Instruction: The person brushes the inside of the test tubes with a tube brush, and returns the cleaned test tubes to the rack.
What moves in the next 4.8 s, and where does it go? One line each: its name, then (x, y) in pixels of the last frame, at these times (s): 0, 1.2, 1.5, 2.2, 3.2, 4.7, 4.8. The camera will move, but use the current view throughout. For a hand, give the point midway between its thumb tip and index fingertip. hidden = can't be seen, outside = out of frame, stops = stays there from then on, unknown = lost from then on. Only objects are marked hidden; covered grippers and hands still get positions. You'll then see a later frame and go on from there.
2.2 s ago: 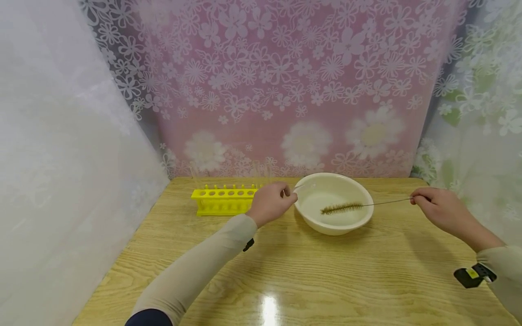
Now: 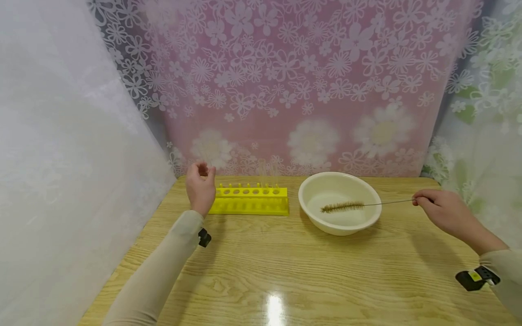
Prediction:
clear glass test tube: (206, 166) (213, 182) stops
clear glass test tube: (265, 182) (265, 182) (265, 182) (265, 182) (265, 182) (264, 171) (262, 168)
left hand: (217, 166) (222, 181) (223, 184) (235, 191) (271, 181) (272, 170) (270, 166)
right hand: (417, 197) (414, 198) (411, 198) (403, 202) (401, 204) (410, 197) (411, 197)

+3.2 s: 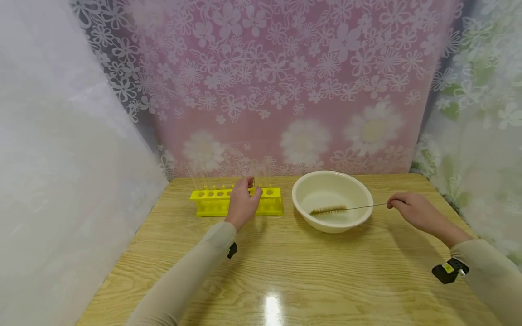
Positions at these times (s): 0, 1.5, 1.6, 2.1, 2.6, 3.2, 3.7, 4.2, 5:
wire tube brush: (351, 208) (354, 199) (354, 199) (358, 196) (361, 193) (364, 193) (361, 194) (360, 195) (358, 198)
clear glass test tube: (259, 182) (256, 172) (254, 170) (256, 163) (280, 187) (289, 202) stops
left hand: (263, 182) (264, 171) (263, 167) (268, 158) (289, 186) (296, 204) stops
right hand: (391, 201) (400, 194) (401, 194) (405, 190) (410, 188) (413, 187) (409, 187) (408, 189) (405, 191)

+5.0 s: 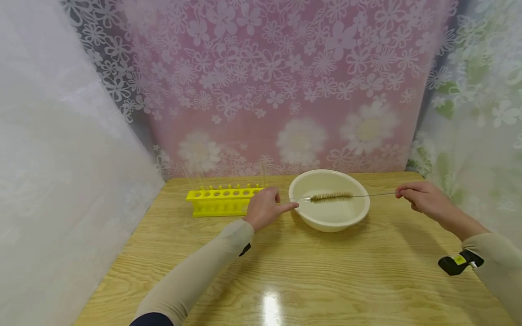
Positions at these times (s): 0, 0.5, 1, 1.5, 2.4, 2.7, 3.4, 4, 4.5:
wire tube brush: (355, 197) (342, 200) (319, 203) (296, 205) (298, 206) (297, 207) (298, 207) stops
clear glass test tube: (283, 202) (287, 206) (284, 206) (290, 206) (289, 207) (288, 206) (289, 206) (289, 207) (291, 210)
left hand: (293, 205) (302, 207) (302, 208) (308, 208) (307, 210) (307, 209) (307, 211) stops
right hand: (401, 190) (387, 191) (362, 193) (336, 199) (341, 202) (343, 204) (342, 210) (341, 209) (346, 214)

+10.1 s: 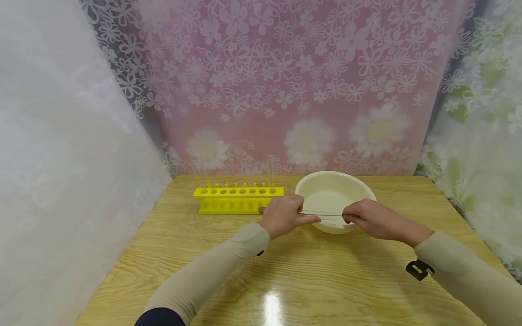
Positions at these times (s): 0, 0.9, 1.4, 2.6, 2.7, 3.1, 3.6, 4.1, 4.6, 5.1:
wire tube brush: (303, 213) (342, 209) (351, 205) (301, 212) (302, 213) (318, 212) (345, 208) (322, 212) (296, 212) (304, 212)
clear glass test tube: (297, 213) (284, 209) (283, 209) (293, 212) (294, 212) (292, 212) (279, 211) (285, 211) (289, 212) (292, 209)
left hand: (313, 218) (300, 214) (301, 213) (311, 216) (312, 217) (309, 217) (295, 215) (303, 216) stops
right hand: (350, 222) (391, 210) (398, 204) (346, 215) (348, 216) (365, 214) (393, 205) (368, 208) (340, 214) (356, 214)

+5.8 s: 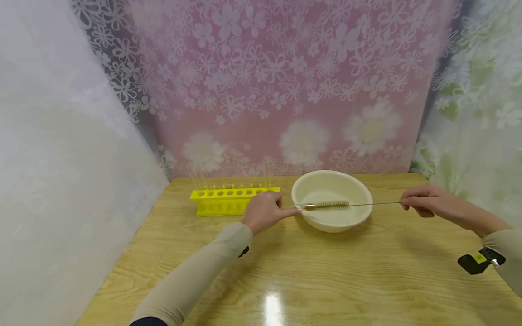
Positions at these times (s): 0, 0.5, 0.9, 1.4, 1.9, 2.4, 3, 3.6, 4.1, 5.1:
wire tube brush: (353, 205) (384, 185) (383, 193) (381, 198) (378, 199) (375, 201) (372, 200) (371, 201) stops
clear glass test tube: (277, 209) (278, 202) (283, 198) (286, 195) (287, 193) (287, 192) (268, 183) (226, 168) (214, 168) (216, 182)
left hand: (294, 212) (294, 207) (302, 203) (303, 200) (303, 199) (304, 199) (281, 177) (243, 164) (224, 165) (225, 179)
right hand: (408, 203) (438, 187) (436, 188) (431, 191) (427, 191) (422, 192) (420, 193) (418, 194) (417, 193) (413, 194)

